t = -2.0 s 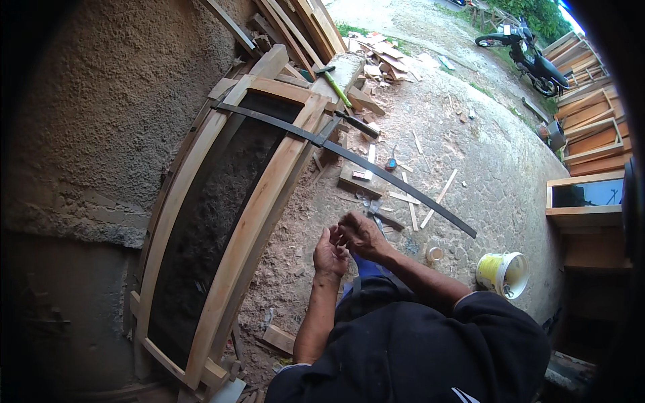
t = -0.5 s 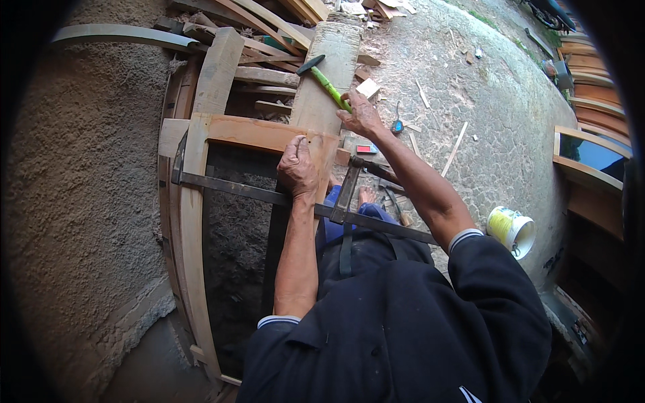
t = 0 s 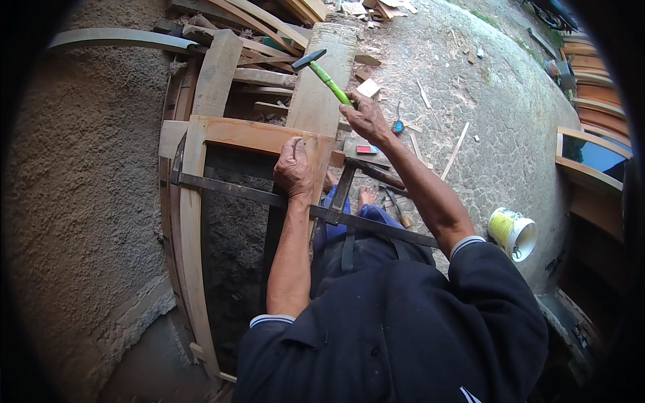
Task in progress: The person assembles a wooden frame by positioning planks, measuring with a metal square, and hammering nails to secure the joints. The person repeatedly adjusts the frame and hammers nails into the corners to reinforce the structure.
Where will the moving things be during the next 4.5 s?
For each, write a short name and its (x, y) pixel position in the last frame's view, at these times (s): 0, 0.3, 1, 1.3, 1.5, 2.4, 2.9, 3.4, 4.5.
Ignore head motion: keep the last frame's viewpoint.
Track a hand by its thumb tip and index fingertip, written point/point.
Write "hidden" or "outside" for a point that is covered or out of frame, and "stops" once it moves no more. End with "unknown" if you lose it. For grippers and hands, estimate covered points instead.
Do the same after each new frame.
hammer with green handle: (324, 77) (339, 95) (319, 147) (316, 146) (317, 146) (310, 143) (311, 152) (323, 149) (315, 149)
left hand: (300, 141)/(297, 139) (301, 140)/(299, 138) (303, 138)/(301, 134) (304, 139)/(301, 133) (300, 138)/(297, 132) (279, 100)/(272, 114) stops
right hand: (341, 107)/(344, 99) (352, 137)/(354, 119) (363, 170)/(338, 145) (364, 170)/(336, 145) (367, 170)/(342, 144) (365, 169)/(338, 141) (363, 173)/(339, 150) (363, 169)/(339, 145) (368, 171)/(339, 147)

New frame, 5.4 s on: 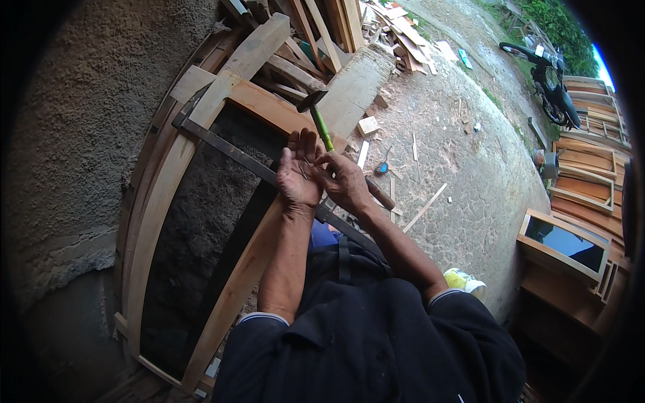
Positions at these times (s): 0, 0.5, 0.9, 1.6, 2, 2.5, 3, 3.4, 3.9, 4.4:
hammer with green handle: (321, 125) (324, 120) (311, 112) (310, 114) (332, 145) (330, 152) (338, 143) (343, 150) (334, 146) (331, 155)
left hand: (281, 149)/(295, 130) (297, 158)/(298, 145) (307, 149)/(304, 148) (312, 144)/(311, 144) (311, 144)/(309, 143) (312, 146)/(308, 145) (308, 95)/(296, 102) stops
right hand: (314, 172)/(320, 164) (319, 160)/(323, 155) (325, 150)/(324, 143) (325, 151)/(318, 131) (357, 188)/(348, 155) (359, 192)/(346, 160) (363, 190)/(352, 154) (361, 190)/(350, 156) stops

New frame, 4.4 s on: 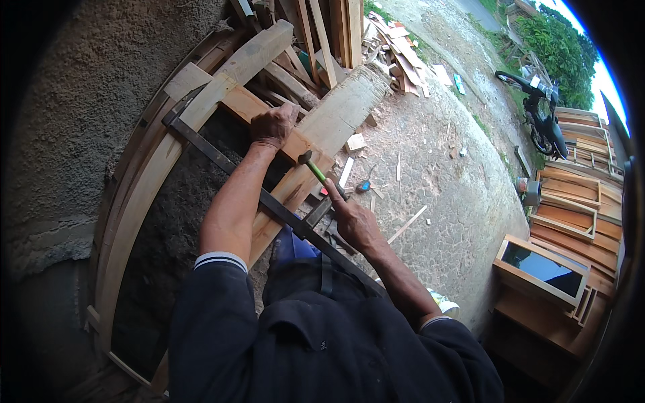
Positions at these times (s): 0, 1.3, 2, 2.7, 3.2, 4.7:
hammer with green handle: (317, 172) (336, 145) (319, 145) (318, 139) (330, 133) (322, 164)
handful of small nails: hidden (294, 167) (299, 193) hidden hidden hidden
left hand: (299, 108)/(286, 117) (263, 138)/(294, 128) (276, 169)/(298, 153) (301, 179)/(306, 179) (296, 154)/(293, 154) (302, 158)/(300, 155)
right hand: (343, 210)/(336, 180) (330, 189)/(329, 175) (305, 190)/(308, 185) (317, 183)/(321, 178) (325, 174)/(322, 162) (345, 206)/(336, 173)

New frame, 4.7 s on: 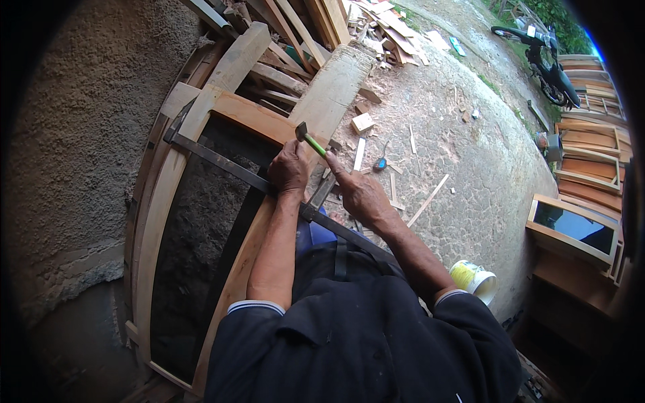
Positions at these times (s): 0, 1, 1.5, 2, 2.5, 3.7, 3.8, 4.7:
hammer with green handle: (315, 146) (320, 145) (319, 140) (319, 146) (319, 151) (285, 121) (284, 120) (262, 107)
left hand: (299, 145)/(298, 143) (291, 102)/(282, 114) (290, 102)/(282, 115) (291, 103)/(281, 114) (292, 103)/(282, 115) (232, 148)/(265, 119) (231, 149)/(264, 120) (252, 147)/(259, 146)
right hand: (348, 183)/(331, 152) (348, 181)/(333, 147) (347, 182)/(338, 149) (350, 184)/(335, 150) (348, 186)/(331, 156) (283, 170)/(287, 163) (282, 168)/(285, 162) (260, 141)/(267, 145)

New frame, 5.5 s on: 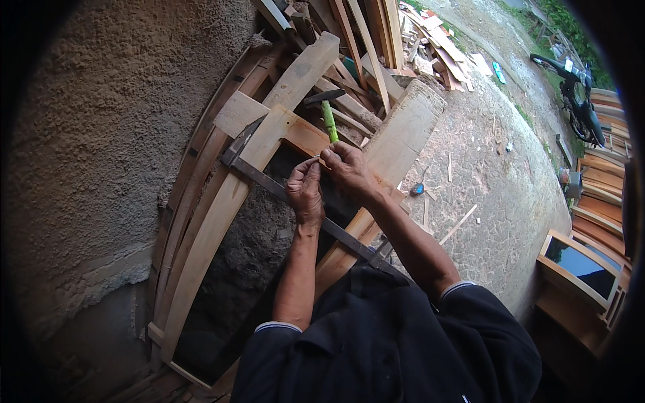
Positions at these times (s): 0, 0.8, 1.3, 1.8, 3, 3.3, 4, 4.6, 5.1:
hammer with green handle: (329, 119) (308, 108) (337, 119) (316, 119) (309, 114) (302, 117) (315, 123) (306, 120) (302, 126)
left hand: (314, 164)/(314, 160) (308, 151)/(306, 152) (286, 124)/(285, 123) (287, 124)/(285, 124) (266, 122)/(265, 125) stops
right hand: (322, 152)/(323, 158) (311, 152)/(315, 147) (335, 157)/(331, 146) (339, 159)/(333, 127) (338, 161)/(326, 128) (335, 162)/(323, 125) (338, 161)/(325, 129) stops

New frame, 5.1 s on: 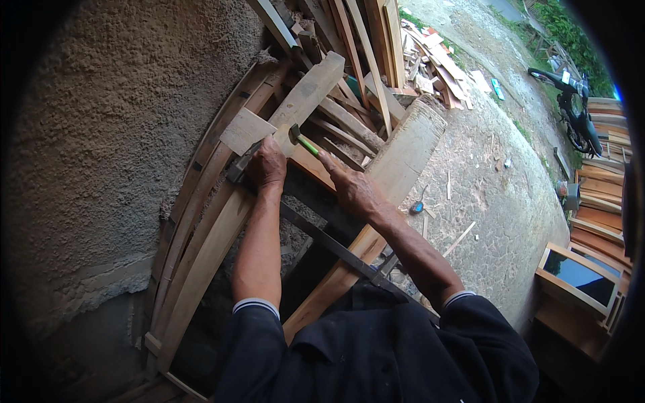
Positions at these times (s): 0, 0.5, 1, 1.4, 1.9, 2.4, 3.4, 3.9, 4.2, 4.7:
hammer with green handle: (308, 146) (310, 149) (321, 134) (321, 147) (323, 148) (312, 132) (330, 140) (305, 153) stops
left hand: (272, 140)/(270, 142) (273, 141)/(271, 142) (268, 138)/(269, 138) (262, 177)/(285, 149) (270, 182)/(296, 153) (306, 176)/(308, 175) (287, 152)/(288, 152) (289, 151)/(288, 151) (290, 150)/(290, 151) (264, 143)/(261, 146)
right hand: (343, 184)/(326, 153) (344, 183)/(324, 151) (346, 175)/(328, 148) (322, 191)/(321, 184) (322, 196)/(323, 191) (314, 174)/(320, 172) (339, 183)/(332, 166) (340, 190)/(324, 158) stops

